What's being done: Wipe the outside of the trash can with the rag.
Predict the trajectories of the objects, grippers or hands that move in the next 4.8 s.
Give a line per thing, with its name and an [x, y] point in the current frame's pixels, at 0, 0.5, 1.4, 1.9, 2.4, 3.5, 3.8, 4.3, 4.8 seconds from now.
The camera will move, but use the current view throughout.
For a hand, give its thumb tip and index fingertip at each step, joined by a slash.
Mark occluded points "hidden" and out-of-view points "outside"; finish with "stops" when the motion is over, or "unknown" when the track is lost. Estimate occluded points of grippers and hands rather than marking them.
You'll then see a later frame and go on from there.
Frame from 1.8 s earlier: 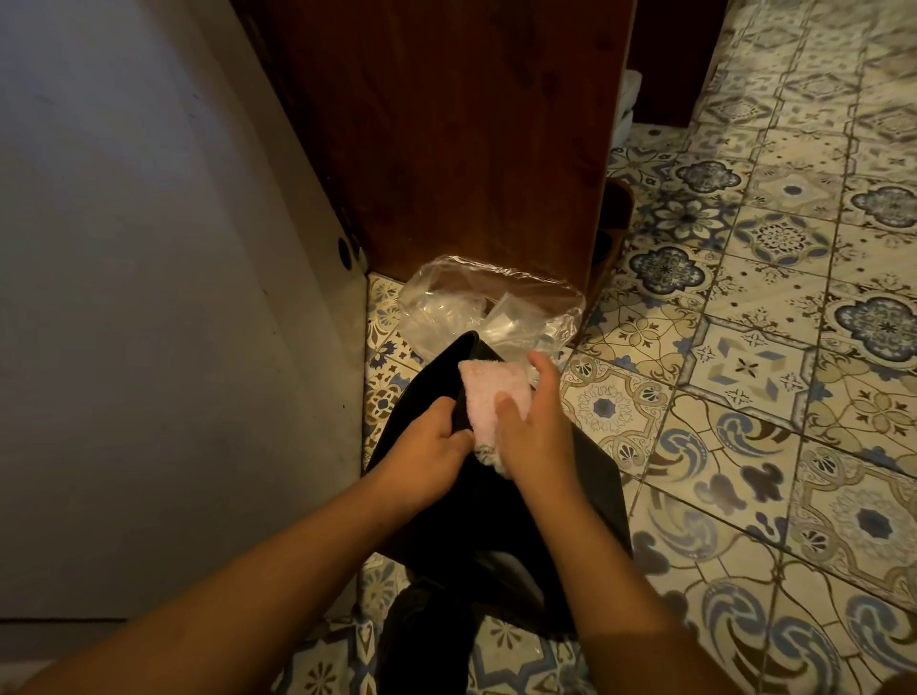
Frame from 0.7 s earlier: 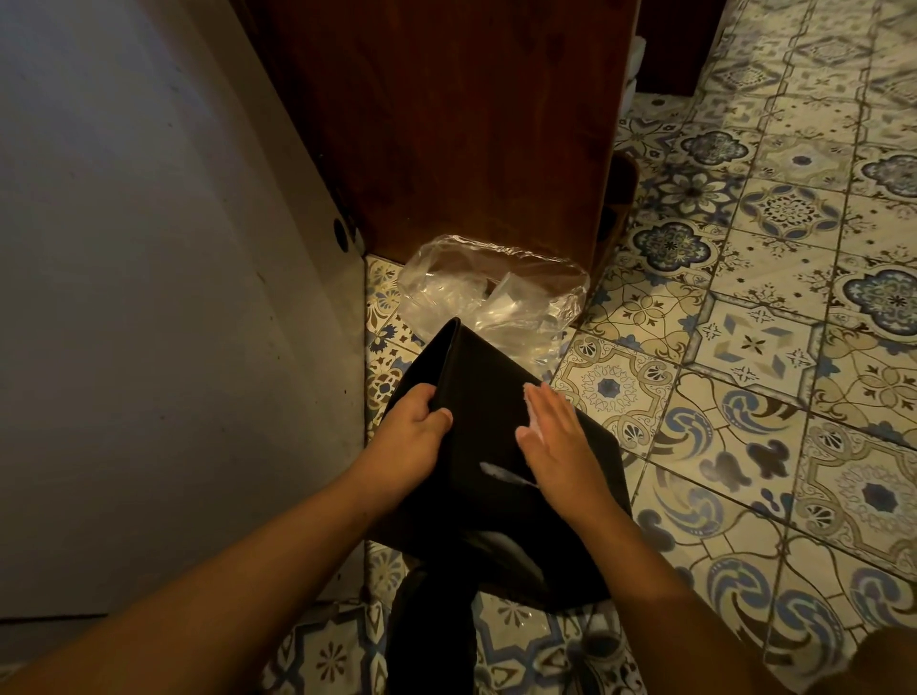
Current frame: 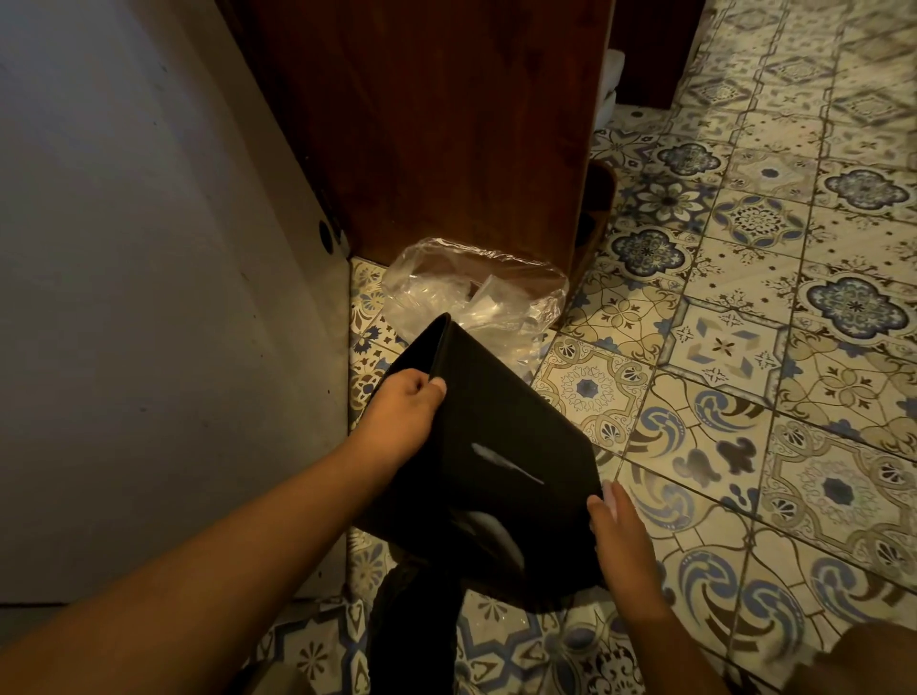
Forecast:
black plastic trash can: [480, 473] [476, 484] [461, 484] [460, 475] [463, 476] [484, 488] [473, 481] [468, 475] [464, 469]
pink rag: [609, 502] [606, 532] [451, 385] [517, 427] [596, 485] [635, 462] [498, 381] [465, 405] [550, 439]
left hand: [445, 374]/[457, 388] [466, 377]/[460, 382] [456, 335]/[461, 397] [431, 354]/[437, 377] [445, 352]/[449, 373] [471, 355]/[470, 384] [453, 332]/[474, 394] [463, 355]/[466, 394] [443, 356]/[454, 386]
right hand: [588, 498]/[594, 481] [598, 498]/[586, 504] [448, 384]/[444, 345] [515, 425]/[509, 401] [595, 469]/[588, 457] [648, 437]/[637, 428] [499, 385]/[510, 334] [445, 405]/[473, 351] [540, 440]/[546, 402]

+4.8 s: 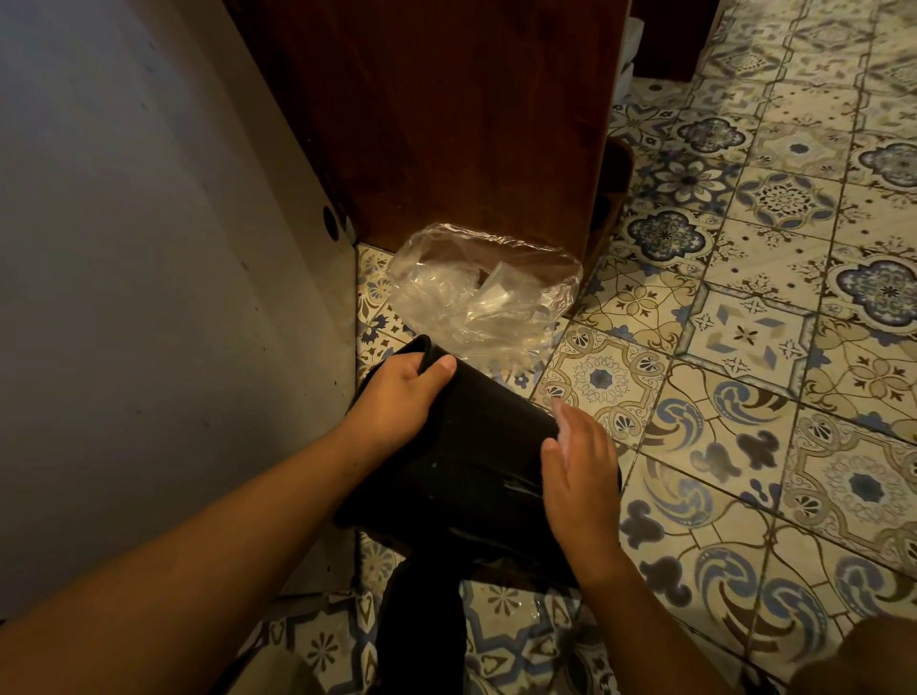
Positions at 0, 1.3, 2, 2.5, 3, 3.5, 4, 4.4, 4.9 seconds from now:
black plastic trash can: [473, 470] [473, 480] [461, 479] [459, 475] [470, 473] [476, 474] [477, 470] [471, 504] [454, 501]
pink rag: [563, 437] [645, 487] [452, 405] [514, 434] [593, 460] [618, 477] [645, 458] [519, 399] [480, 405]
left hand: [451, 352]/[463, 382] [446, 390]/[455, 378] [440, 353]/[456, 360] [437, 358]/[446, 360] [446, 356]/[454, 358] [489, 433]/[485, 383] [474, 373]/[473, 374] [467, 363]/[471, 395] [457, 361]/[464, 384]
right hand: [553, 438]/[559, 398] [653, 454]/[638, 452] [418, 433]/[455, 348] [475, 462]/[510, 379] [595, 468]/[594, 432] [611, 479]/[617, 449] [649, 438]/[640, 434] [510, 406]/[526, 346] [472, 414]/[486, 363]

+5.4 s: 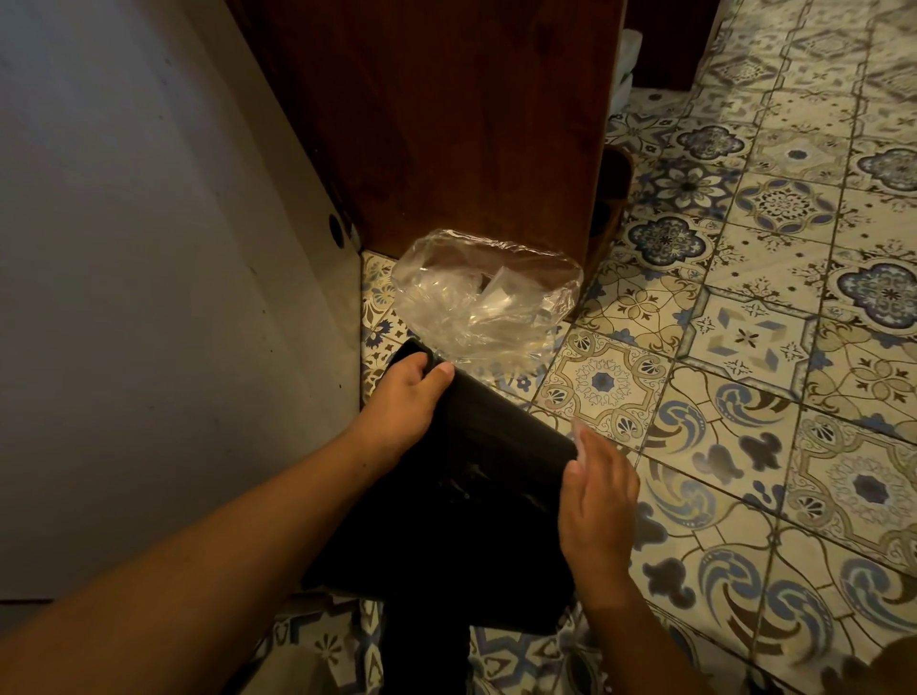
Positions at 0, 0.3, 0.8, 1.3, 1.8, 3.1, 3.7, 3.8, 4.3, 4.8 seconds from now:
black plastic trash can: [458, 499] [463, 499] [468, 491] [469, 485] [464, 484] [458, 492] [481, 425] [487, 427] [485, 426] [473, 422]
pink rag: [580, 447] [614, 485] [609, 445] [603, 394] [480, 380] [610, 461] [662, 400] [660, 368] [520, 341] [598, 395]
left hand: [451, 357]/[460, 369] [450, 355]/[453, 353] [458, 421]/[473, 406] [478, 388]/[476, 412] [467, 373]/[469, 416] [459, 399]/[455, 423] [480, 382]/[471, 409] [488, 387]/[477, 414] [493, 387]/[484, 415] [474, 380]/[464, 412]
right hand: [580, 461]/[584, 425] [616, 473]/[613, 458] [625, 481]/[614, 486] [614, 397]/[614, 365] [478, 400]/[497, 355] [600, 463]/[615, 438] [683, 388]/[680, 366] [676, 362]/[673, 333] [520, 355]/[529, 309] [600, 407]/[604, 373]

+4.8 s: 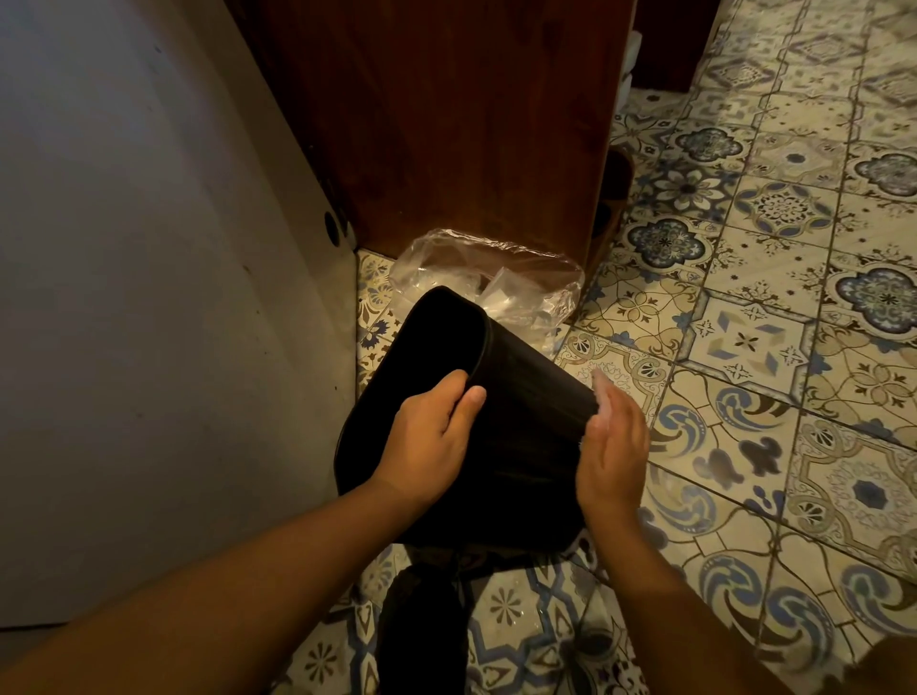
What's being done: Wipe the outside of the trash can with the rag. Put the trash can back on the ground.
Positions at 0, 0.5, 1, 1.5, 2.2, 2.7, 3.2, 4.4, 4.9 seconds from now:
black plastic trash can: [477, 430] [478, 434] [480, 490] [480, 490] [474, 486] [503, 453] [535, 406] [540, 459] [542, 456]
pink rag: [602, 401] [635, 432] [506, 407] [591, 446] [622, 442] [637, 499] hidden hidden hidden
left hand: [478, 387]/[468, 420] [474, 395]/[472, 367] [478, 393]/[481, 404] [477, 391]/[474, 408] [461, 377]/[456, 375] [486, 352]/[480, 346] [425, 385]/[401, 359] [425, 373]/[422, 393] [431, 392]/[435, 381]
right hand: [604, 414]/[608, 378] [651, 418]/[644, 411] [512, 424]/[514, 381] [584, 451]/[595, 422] [639, 424]/[624, 396] [586, 478]/[617, 516] [637, 424]/[658, 462] [650, 351]/[673, 371] [651, 350]/[672, 370]

